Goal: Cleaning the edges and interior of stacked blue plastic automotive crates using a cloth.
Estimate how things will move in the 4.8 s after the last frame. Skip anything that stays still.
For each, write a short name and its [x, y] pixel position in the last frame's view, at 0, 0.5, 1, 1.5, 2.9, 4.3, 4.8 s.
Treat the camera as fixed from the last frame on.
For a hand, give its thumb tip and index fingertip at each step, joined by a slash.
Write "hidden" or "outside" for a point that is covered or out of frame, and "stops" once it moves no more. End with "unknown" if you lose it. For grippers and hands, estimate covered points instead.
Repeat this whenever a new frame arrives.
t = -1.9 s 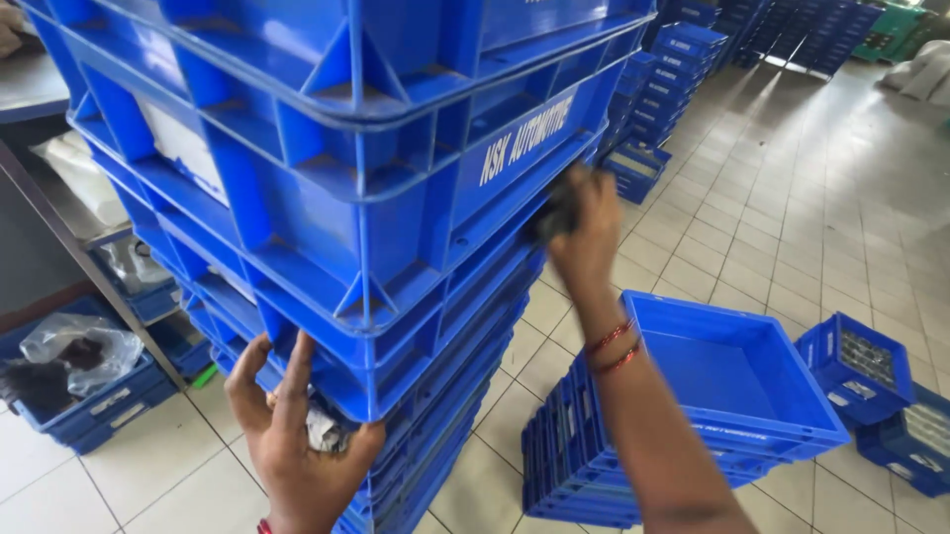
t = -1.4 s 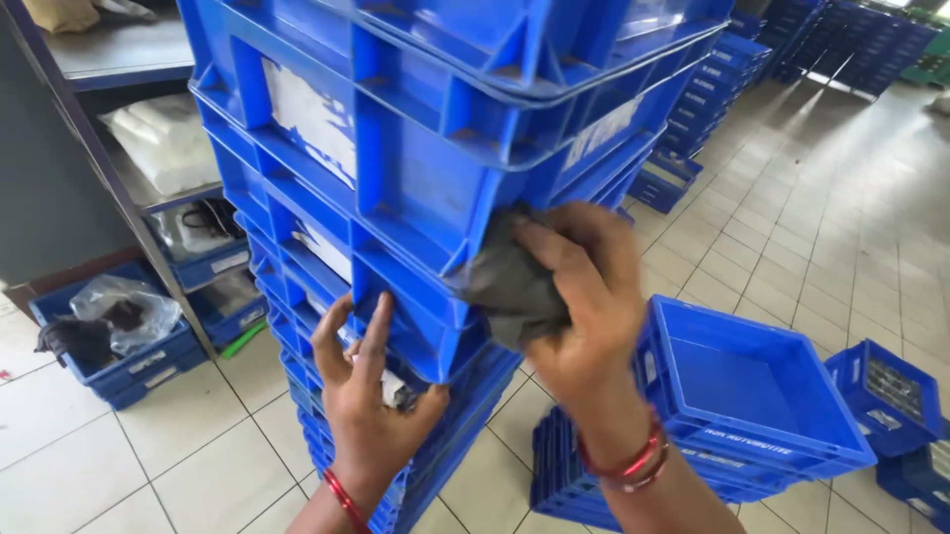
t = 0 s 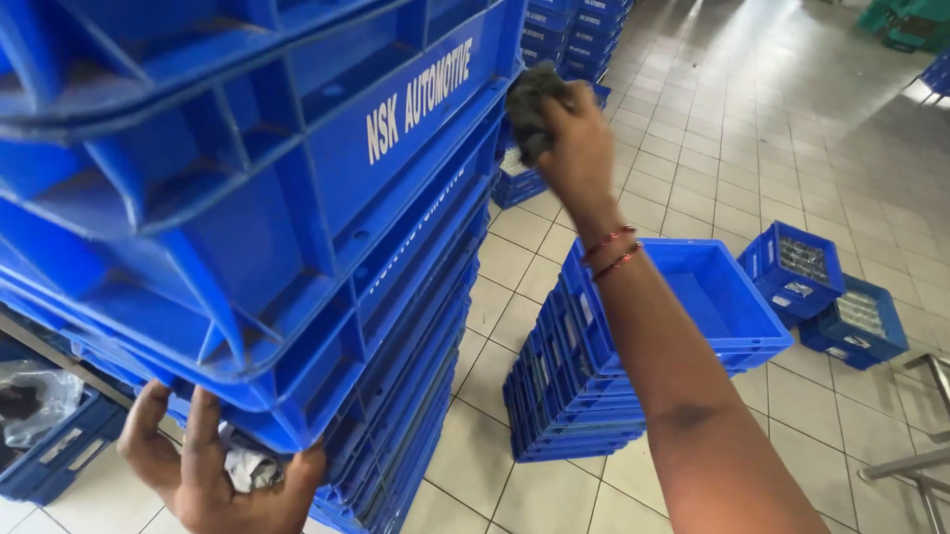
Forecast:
dark grey cleaning cloth: [531, 110] [517, 170] [407, 317] [329, 490] [489, 236] [369, 470] [355, 500]
crumpled white label scraps: [248, 464] [263, 465] [249, 478] [221, 498] [206, 484] [207, 528] outside
left hand: [306, 442]/[212, 376] [318, 437]/[223, 378] [318, 432]/[205, 379] [303, 460]/[201, 397] [254, 460]/[182, 405] [271, 474]/[190, 429] [253, 495]/[167, 445]
right hand: [542, 134]/[539, 100] [536, 184]/[527, 161] [425, 344]/[407, 300] [313, 488]/[336, 444] [487, 256]/[490, 219] [373, 459]/[371, 446] [368, 481]/[387, 446]

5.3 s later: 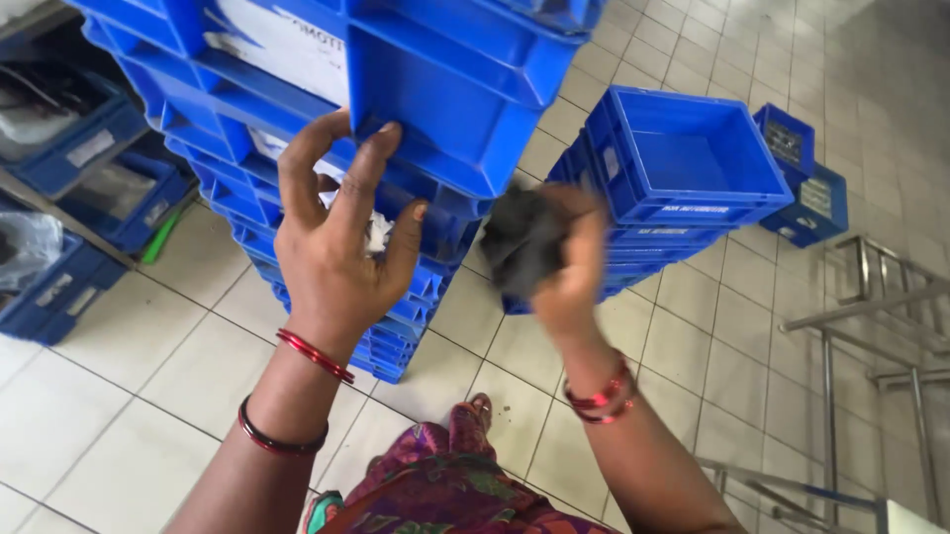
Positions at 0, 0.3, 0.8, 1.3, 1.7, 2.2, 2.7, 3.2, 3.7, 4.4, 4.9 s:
dark grey cleaning cloth: [521, 242] [482, 268] [491, 236] [517, 193] [523, 161] [558, 104] [584, 58] outside outside [606, 125] [554, 134]
crumpled white label scraps: [377, 233] [389, 223] [393, 214] [396, 213] [390, 207] [377, 218] [406, 227] [380, 245] [379, 240] [382, 253] [353, 279]
left hand: [416, 200]/[388, 137] [412, 195]/[396, 134] [405, 195]/[393, 129] [409, 195]/[392, 129] [402, 193]/[381, 118] [394, 197]/[342, 149] [418, 195]/[374, 134] [402, 201]/[331, 161] [399, 213]/[341, 161] [409, 228]/[314, 198] [368, 246]/[302, 190]
right hand: [530, 231]/[548, 204] [498, 286]/[521, 234] [495, 250]/[518, 196] [517, 213]/[520, 171] [535, 171]/[547, 122] [566, 122]/[575, 80] [593, 72]/[597, 24] [624, 25]/outside outside [600, 118]/[597, 95] [546, 134]/[553, 114]

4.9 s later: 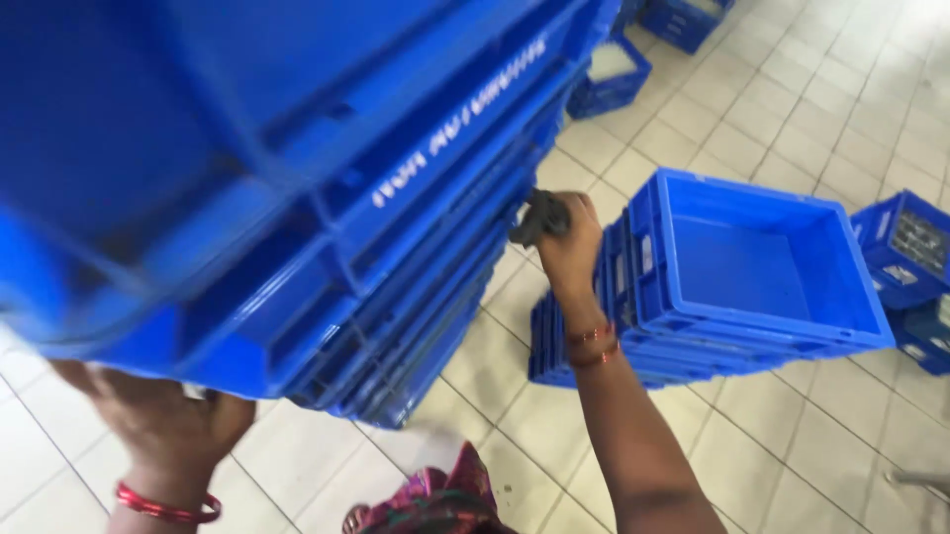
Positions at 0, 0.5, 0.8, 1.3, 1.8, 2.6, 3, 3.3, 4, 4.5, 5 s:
dark grey cleaning cloth: [540, 217] [393, 354] [482, 380] [454, 313] [433, 362] [511, 232] [486, 284] [416, 368] [469, 266] [400, 361] [365, 415]
crumpled white label scraps: [193, 392] [195, 335] [210, 333] [228, 329] [163, 389] [295, 449] [327, 447] [342, 422] hidden hidden hidden
left hand: [244, 345]/[136, 303] [240, 302]/[172, 267] [251, 306]/[197, 264] [250, 303]/[214, 259] [216, 343]/[160, 286] [315, 427]/[317, 411] [367, 427]/[331, 428] [367, 397]/[336, 403] [356, 390]/[341, 406] [352, 398]/[338, 400] [328, 421]/[325, 408]
right hand: [532, 215]/[542, 196] [390, 369]/[383, 340] [498, 386]/[493, 364] [465, 326]/[466, 294] [447, 372]/[440, 348] [514, 249]/[507, 230] [477, 292]/[480, 276] [418, 386]/[415, 363] [462, 283]/[462, 257] [402, 355]/[401, 334] [369, 434]/[364, 410]

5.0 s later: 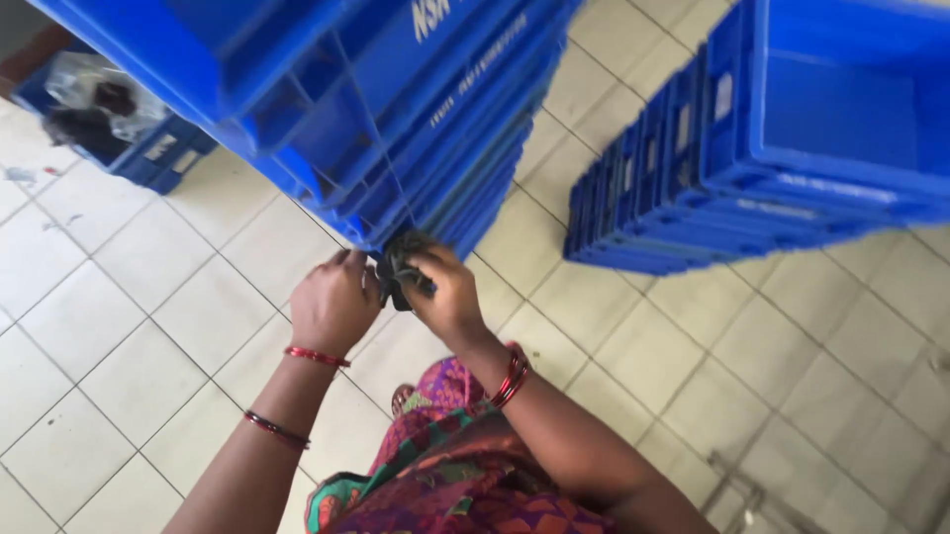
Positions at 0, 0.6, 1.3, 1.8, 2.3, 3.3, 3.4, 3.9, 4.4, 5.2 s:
dark grey cleaning cloth: [404, 267] [459, 216] [542, 122] [447, 221] [565, 109] [553, 136] [535, 145] [511, 158] [457, 208] [534, 124]
crumpled white label scraps: hidden [366, 271] [356, 279] [361, 287] [366, 293] [343, 278] [343, 279] [342, 281] [349, 279] [361, 279]
left hand: [369, 272]/[365, 261] [371, 265]/[360, 232] [361, 275]/[351, 240] [367, 283]/[352, 256] [370, 286]/[355, 248] [366, 265]/[339, 282] [366, 263]/[340, 275] [360, 264]/[339, 268] [366, 260]/[341, 277] [367, 267]/[351, 255]
right hand: [409, 286]/[402, 262] [443, 249]/[439, 227] [540, 141]/[559, 114] [441, 256]/[435, 213] [572, 122]/[577, 92] [550, 133]/[560, 129] [540, 150]/[547, 129] [513, 149]/[511, 147] [449, 224]/[449, 212] [523, 145]/[532, 125]

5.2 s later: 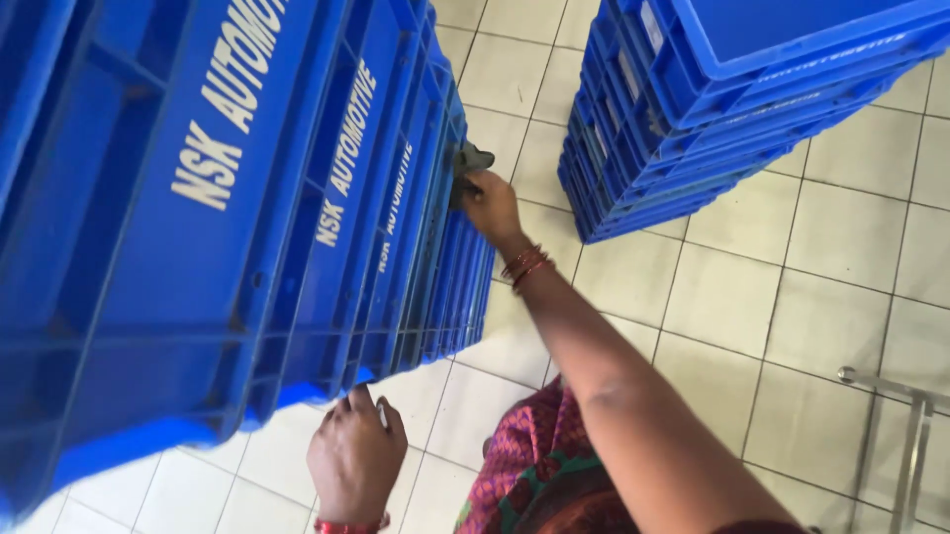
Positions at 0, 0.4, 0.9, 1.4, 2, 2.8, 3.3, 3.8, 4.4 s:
dark grey cleaning cloth: [468, 171] [455, 236] [449, 295] [423, 353] [468, 149] [476, 137] [489, 217] [477, 260] [458, 339]
crumpled white label scraps: [382, 415] [383, 416] [384, 399] [386, 394] [371, 431] [355, 436] [348, 459] [342, 445] hidden
left hand: [381, 402]/[364, 398] [382, 408]/[365, 398] [382, 392]/[362, 377] [387, 389]/[362, 372] [377, 410]/[365, 424] [368, 405]/[343, 389] [361, 429]/[332, 417] [359, 412]/[341, 431] outside/[432, 492]
right hand: [469, 194]/[466, 173] [446, 262]/[445, 231] [436, 325]/[434, 296] [426, 369]/[424, 356] [466, 167]/[468, 144] [487, 155]/[475, 138] [499, 224]/[489, 203] [478, 268]/[477, 253] [462, 351]/[453, 341]

